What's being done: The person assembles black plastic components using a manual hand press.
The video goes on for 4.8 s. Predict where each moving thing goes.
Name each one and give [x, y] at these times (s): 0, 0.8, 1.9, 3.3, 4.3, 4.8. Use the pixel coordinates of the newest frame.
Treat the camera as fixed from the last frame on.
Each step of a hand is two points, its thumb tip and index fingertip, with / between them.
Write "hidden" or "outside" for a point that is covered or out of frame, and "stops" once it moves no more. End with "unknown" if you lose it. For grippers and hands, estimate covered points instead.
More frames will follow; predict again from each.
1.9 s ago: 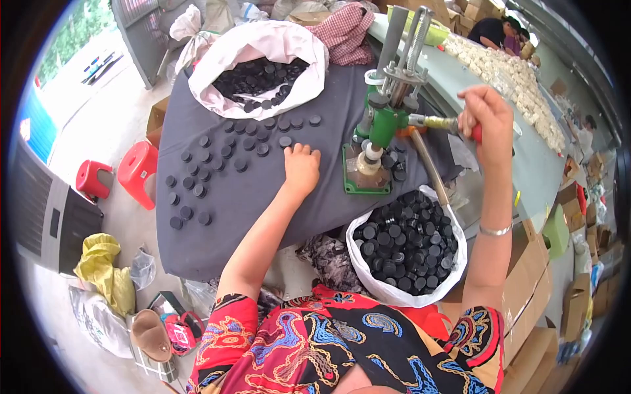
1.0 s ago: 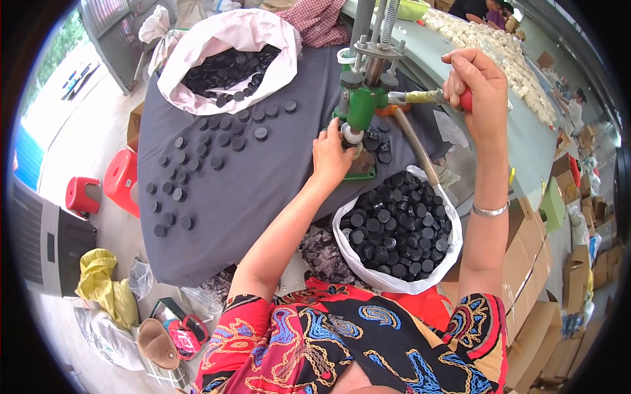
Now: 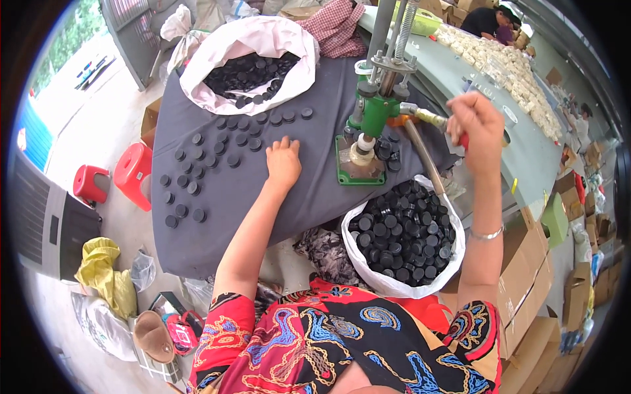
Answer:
press lever with red knob: [436, 120] [439, 107] [428, 142] [437, 118] [433, 102] [430, 92]
round black plastic cap: [288, 142] [358, 153] hidden hidden hidden hidden
round black plastic cap: [254, 144] [254, 144] [255, 142] [357, 152] hidden hidden
left hand: [292, 153]/[294, 144] [358, 162]/[351, 128] [270, 148]/[266, 139] [363, 157]/[349, 126] [350, 117]/[354, 130] [348, 122]/[354, 132]
right hand: [455, 103]/[450, 108] [462, 72]/[452, 75] [436, 167]/[436, 169] [461, 96]/[453, 101] [453, 58]/[446, 66] [449, 37]/[441, 47]

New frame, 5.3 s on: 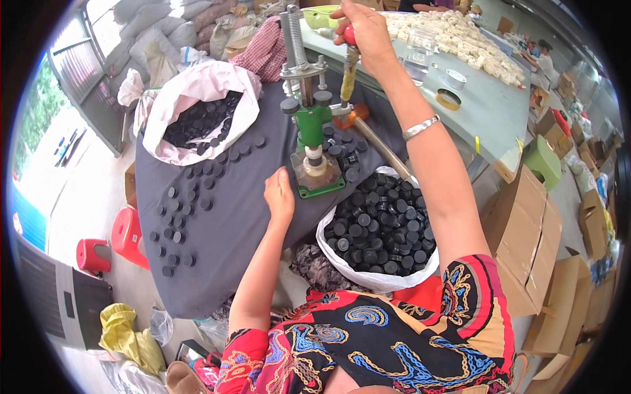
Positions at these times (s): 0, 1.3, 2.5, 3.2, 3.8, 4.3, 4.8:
press lever with red knob: [350, 69] [367, 69] [365, 68] [363, 69] [358, 74] [363, 79] [358, 142]
round black plastic cap: [187, 260] [187, 260] [187, 260] [190, 262] [302, 171] [311, 165] hidden
small pile of black caps: [345, 154] [356, 180] hidden hidden hidden hidden hidden
left hand: [283, 172]/[286, 168] [294, 181]/[293, 181] [254, 204]/[245, 193] [198, 263]/[185, 256] [307, 179]/[293, 155] [319, 167]/[298, 145] [316, 168]/[289, 145]
right hand: [348, 6]/[336, 16] [339, 158]/[341, 159] [360, 6]/[348, 14] [339, 12]/[333, 20] [341, 13]/[334, 21] [351, 18]/[340, 22] [383, 170]/[372, 164]

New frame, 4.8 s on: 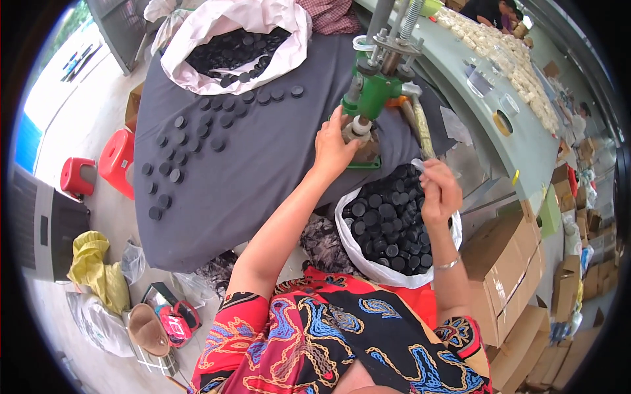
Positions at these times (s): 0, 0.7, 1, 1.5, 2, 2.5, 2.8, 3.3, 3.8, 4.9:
press lever with red knob: [423, 133] [451, 76] [439, 73] [438, 72] [444, 77] [426, 135] [433, 127] [432, 127] [440, 81] [442, 93]
round black plastic cap: [155, 213] [158, 211] [151, 214] [348, 138] [359, 134] hidden hidden hidden hidden hidden
round black plastic cap: [164, 201] [164, 201] [164, 201] [164, 201] [164, 201] [164, 201] [164, 201] [164, 201] [168, 198] [360, 133]
left hand: [358, 140]/[339, 105] [166, 213]/[147, 205] [158, 213]/[140, 207] [351, 149]/[343, 116] [362, 137]/[349, 106] [346, 143]/[331, 110] [304, 151]/[293, 127] [218, 171]/[204, 158] [173, 199]/[158, 190] [363, 138]/[345, 104]
right hand: [448, 175]/[439, 164] [484, 25]/[464, 20] [472, 21]/[452, 13] [472, 18]/[453, 13] [480, 26]/[460, 20] [444, 181]/[433, 171] [459, 155]/[446, 148] [447, 169]/[439, 165] [483, 41]/[464, 34] [488, 64]/[469, 54]

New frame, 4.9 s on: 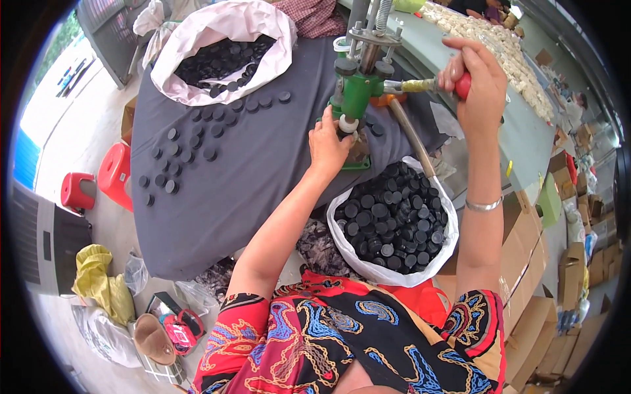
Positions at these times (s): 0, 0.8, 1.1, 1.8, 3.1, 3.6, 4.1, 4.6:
round black plastic cap: [172, 186] [171, 188] [175, 184] [343, 136] hidden hidden hidden hidden
round black plastic cap: [148, 199] [148, 199] [148, 199] [148, 199] [149, 197] [328, 143] [335, 136] [341, 134]
left hand: [349, 138]/[328, 106] [177, 187]/[162, 182] [185, 185]/[170, 177] [347, 143]/[333, 108] [157, 198]/[139, 192] [327, 152]/[318, 117] [340, 146]/[322, 113] [351, 138]/[330, 106]
right hand: [466, 51]/[444, 42] [472, 60]/[451, 54] [464, 33]/[442, 28] [464, 33]/[443, 27] [468, 32]/[449, 31] [460, 26]/[438, 24] [462, 26]/[441, 24] [467, 43]/[444, 40]

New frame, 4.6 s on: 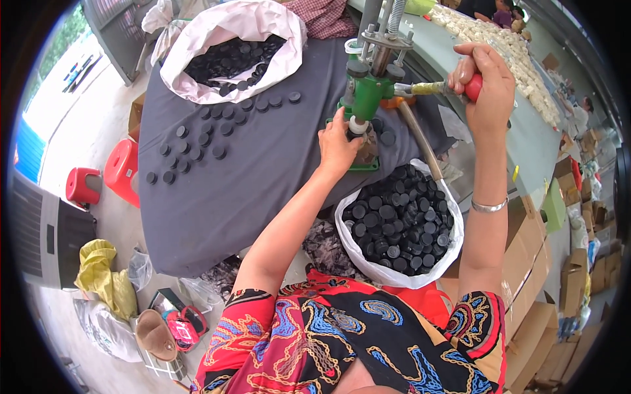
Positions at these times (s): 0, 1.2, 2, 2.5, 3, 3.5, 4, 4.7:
press lever with red knob: [434, 88] [429, 89] [432, 84] [434, 90] [417, 129] [431, 91] [432, 84] [424, 116]
round black plastic cap: [151, 177] [155, 178] [338, 146] [352, 137] hidden hidden hidden hidden
round black plastic cap: [219, 152] [219, 152] [219, 152] [219, 152] [219, 152] [224, 152] [346, 139] [348, 136]
left hand: [361, 140]/[341, 108] [158, 182]/[141, 175] [339, 155]/[329, 120] [356, 141]/[340, 109] [332, 142]/[318, 112] [230, 155]/[222, 142] [348, 149]/[338, 116] [354, 141]/[335, 107]
right hand: [477, 50]/[456, 47] [480, 56]/[460, 55] [473, 40]/[452, 39] [477, 54]/[456, 54] [434, 173]/[425, 168] [476, 57]/[456, 57] [473, 40]/[452, 40] [459, 133]/[441, 128]

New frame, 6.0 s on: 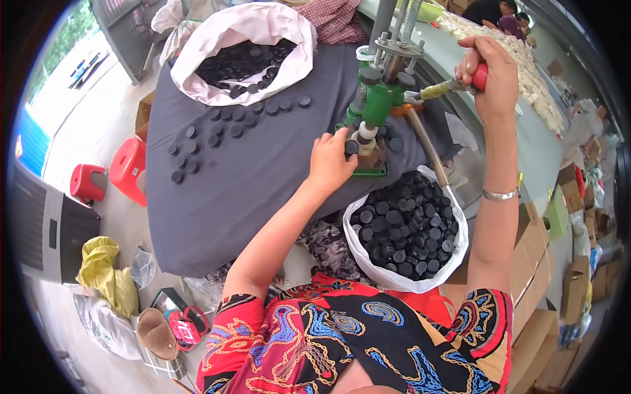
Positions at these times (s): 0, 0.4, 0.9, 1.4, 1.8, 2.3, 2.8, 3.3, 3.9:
press lever with red knob: [442, 89] [443, 93] [426, 136] [440, 110] [445, 100] [446, 91] [443, 92] [422, 135] [439, 99]
round black plastic cap: [351, 148] [364, 143] hidden hidden hidden hidden hidden hidden hidden
round black plastic cap: [192, 166] [192, 166] [192, 166] [192, 161] [230, 155] [298, 147] [361, 143] hidden hidden
left hand: [348, 156]/[343, 132] [366, 147]/[356, 120] [341, 145]/[329, 121] [196, 164]/[183, 155] [213, 169]/[210, 157] [304, 156]/[293, 129] [363, 148]/[351, 115] [349, 147]/[334, 117] [187, 176]/[176, 169]
right hand: [478, 41]/[459, 40] [483, 53]/[463, 53] [440, 186]/[433, 184] [487, 103]/[470, 104] [473, 62]/[455, 69] [481, 45]/[464, 47] [481, 49]/[462, 51] [431, 180]/[422, 175] [485, 69]/[467, 71]

